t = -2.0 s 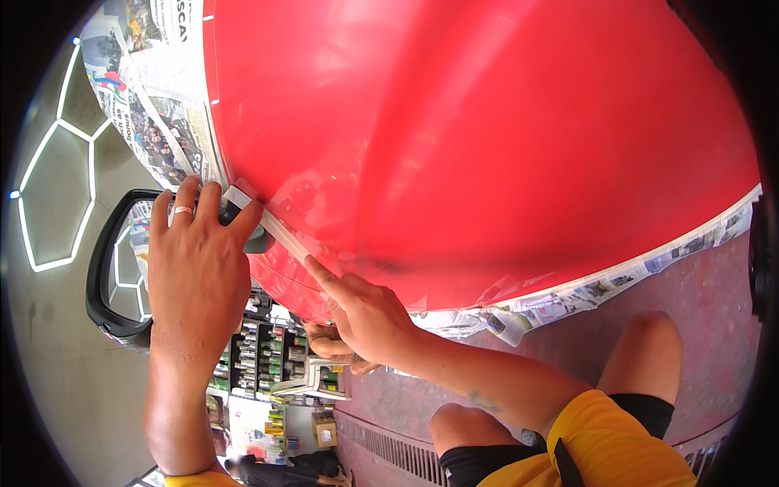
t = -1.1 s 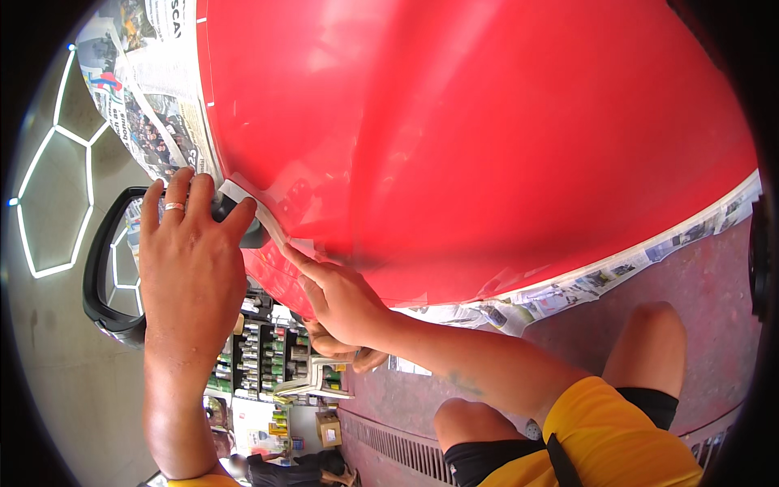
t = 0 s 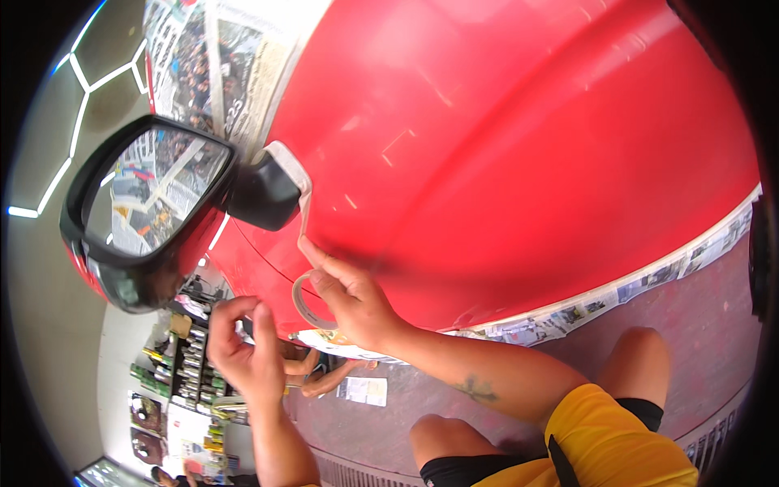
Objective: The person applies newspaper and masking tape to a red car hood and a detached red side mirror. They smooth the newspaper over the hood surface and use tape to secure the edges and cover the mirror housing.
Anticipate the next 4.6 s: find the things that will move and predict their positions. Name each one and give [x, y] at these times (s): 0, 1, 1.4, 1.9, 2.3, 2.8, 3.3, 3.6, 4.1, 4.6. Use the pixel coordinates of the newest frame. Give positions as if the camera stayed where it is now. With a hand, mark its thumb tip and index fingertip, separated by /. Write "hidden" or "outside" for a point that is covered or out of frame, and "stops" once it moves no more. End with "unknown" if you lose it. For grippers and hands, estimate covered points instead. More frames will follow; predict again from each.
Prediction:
roll of masking tape: [316, 301] [275, 269] [269, 266] [255, 258] [270, 268] [253, 257] [260, 262] [250, 258] stops
left hand: [266, 303]/[263, 304] [296, 261]/[300, 284] [289, 249]/[294, 281] [277, 242]/[278, 272] [294, 254]/[294, 282] [277, 242]/[278, 272] [284, 249]/[284, 277] [273, 242]/[273, 268] stops
right hand: [314, 272]/[305, 236] [318, 189]/[303, 173] [308, 164]/[287, 163] [307, 176]/[285, 183] [304, 179]/[282, 191] [311, 177]/[286, 194] [311, 180]/[289, 203] [313, 180]/[291, 202] [312, 178]/[288, 203] [293, 209]/[268, 211]

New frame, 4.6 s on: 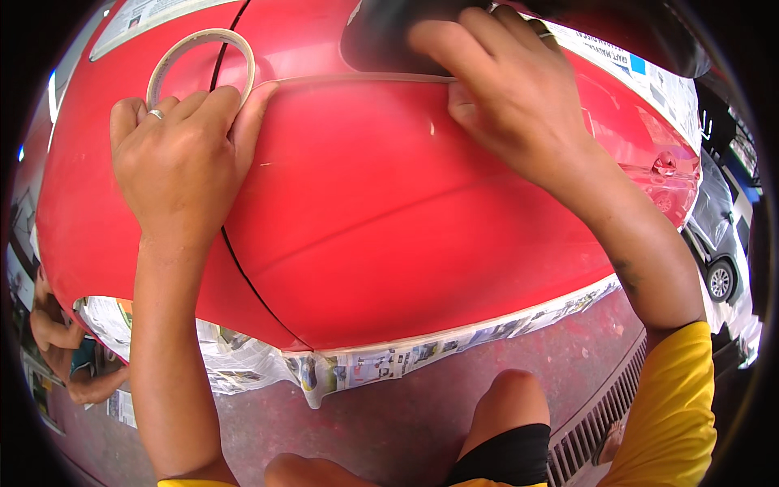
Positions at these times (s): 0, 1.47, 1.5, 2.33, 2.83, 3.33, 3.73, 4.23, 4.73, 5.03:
roll of masking tape: [201, 75] [204, 69] [206, 67] [207, 68] [206, 51] [248, 74] [208, 71] [155, 85] outside outside
left hand: [263, 91]/[215, 132] [273, 72]/[212, 119] [272, 72]/[212, 118] [269, 82]/[215, 122] [267, 65]/[216, 100] [259, 101]/[252, 76] [256, 96]/[251, 72] [462, 91]/[438, 111] [499, 99]/[457, 116] [514, 109]/[463, 120]
right hand: [458, 79]/[416, 44] [407, 72]/[346, 57] [425, 72]/[368, 55] [483, 91]/[499, 67] [605, 137]/[645, 113] unknown

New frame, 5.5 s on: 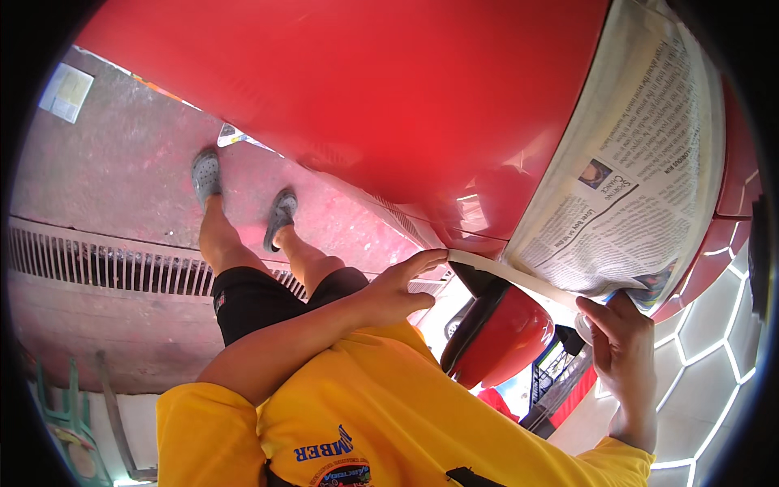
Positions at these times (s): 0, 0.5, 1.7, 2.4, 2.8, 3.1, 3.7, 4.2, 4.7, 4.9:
roll of masking tape: [596, 324] [590, 321] [608, 311] [598, 342] [597, 341] [597, 330] [594, 334] [591, 332] [589, 337] [586, 339]
left hand: [425, 303]/[443, 253] [423, 300]/[443, 253] [425, 305]/[448, 252] [424, 299]/[447, 251] [426, 297]/[448, 252] [428, 295]/[455, 255] [441, 301]/[474, 260] [445, 307]/[482, 263] stops
right hand: [593, 318]/[586, 301] [575, 330]/[573, 304] [605, 313]/[601, 293] [589, 344]/[589, 328] [588, 341]/[589, 326] [591, 330]/[591, 313] [588, 335]/[588, 318] [585, 335]/[587, 318] [584, 341]/[586, 323] [579, 340]/[584, 324]

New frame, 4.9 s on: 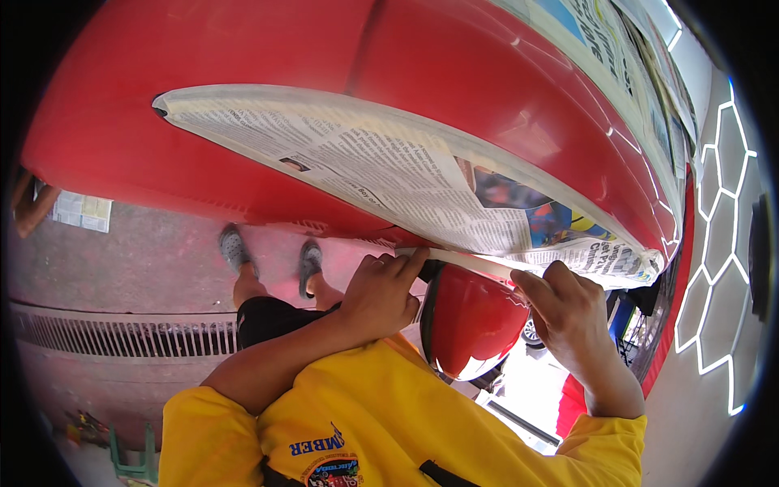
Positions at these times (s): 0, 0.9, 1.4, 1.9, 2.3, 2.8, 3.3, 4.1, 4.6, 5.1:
roll of masking tape: [537, 291] [595, 367] [575, 361] [577, 369] [570, 377] [557, 391] [532, 422] [467, 413] [448, 401] [443, 399]
left hand: [407, 298]/[424, 246] [392, 293]/[402, 250] [395, 282]/[404, 239] [387, 290]/[388, 247] [394, 279]/[404, 243] [389, 286]/[386, 242] [380, 283]/[374, 236] outside/[412, 474] outside unknown
right hand: [531, 295]/[522, 275] [591, 358]/[600, 345] [576, 353]/[583, 342] [581, 359]/[586, 350] [574, 368]/[579, 360] [563, 381]/[566, 374] [538, 423]/[539, 410] [482, 411]/[484, 399] [449, 401]/[458, 385] [448, 397]/[453, 382]

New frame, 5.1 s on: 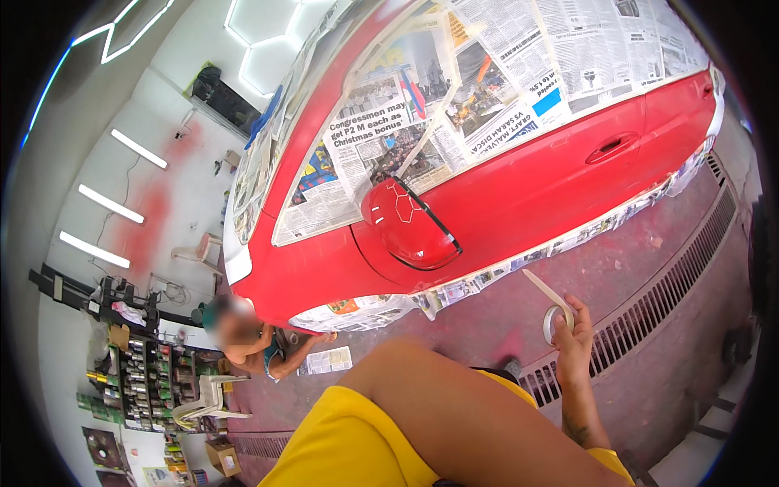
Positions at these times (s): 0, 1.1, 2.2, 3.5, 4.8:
roll of masking tape: [559, 325] [556, 331] [443, 193] [398, 244] [470, 268]
right hand: [556, 317]/[562, 297] [566, 340]/[580, 295] [452, 198]/[448, 193] [337, 276]/[383, 244] [480, 279]/[457, 263]

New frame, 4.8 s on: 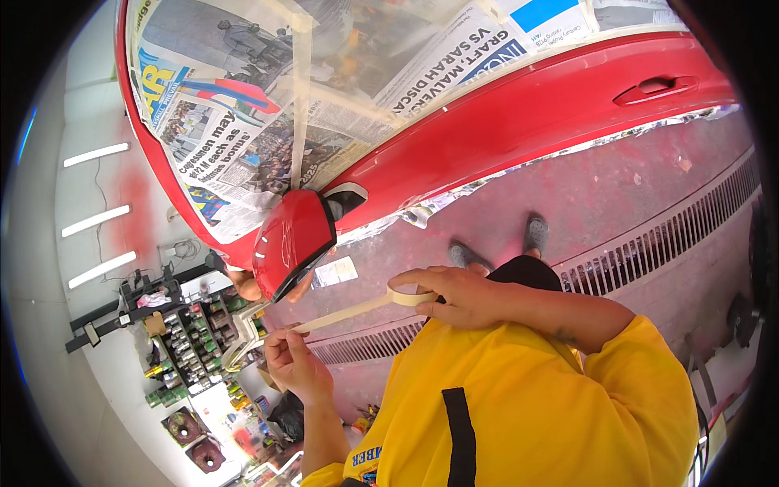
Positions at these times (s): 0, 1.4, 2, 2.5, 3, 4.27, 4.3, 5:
roll of masking tape: [411, 292] [358, 264] [414, 262] [441, 284] [398, 258] [347, 253] stops
left hand: [290, 332]/[288, 331] [301, 186]/[321, 176] [325, 306]/[305, 277] [361, 318]/[356, 310] [324, 195]/[338, 186] [290, 210]/[309, 185] stops
right hand: [422, 311]/[396, 283] [358, 258]/[354, 233] [409, 282]/[400, 251] [444, 299]/[430, 294] [398, 266]/[384, 237] [345, 254]/[334, 235] stops

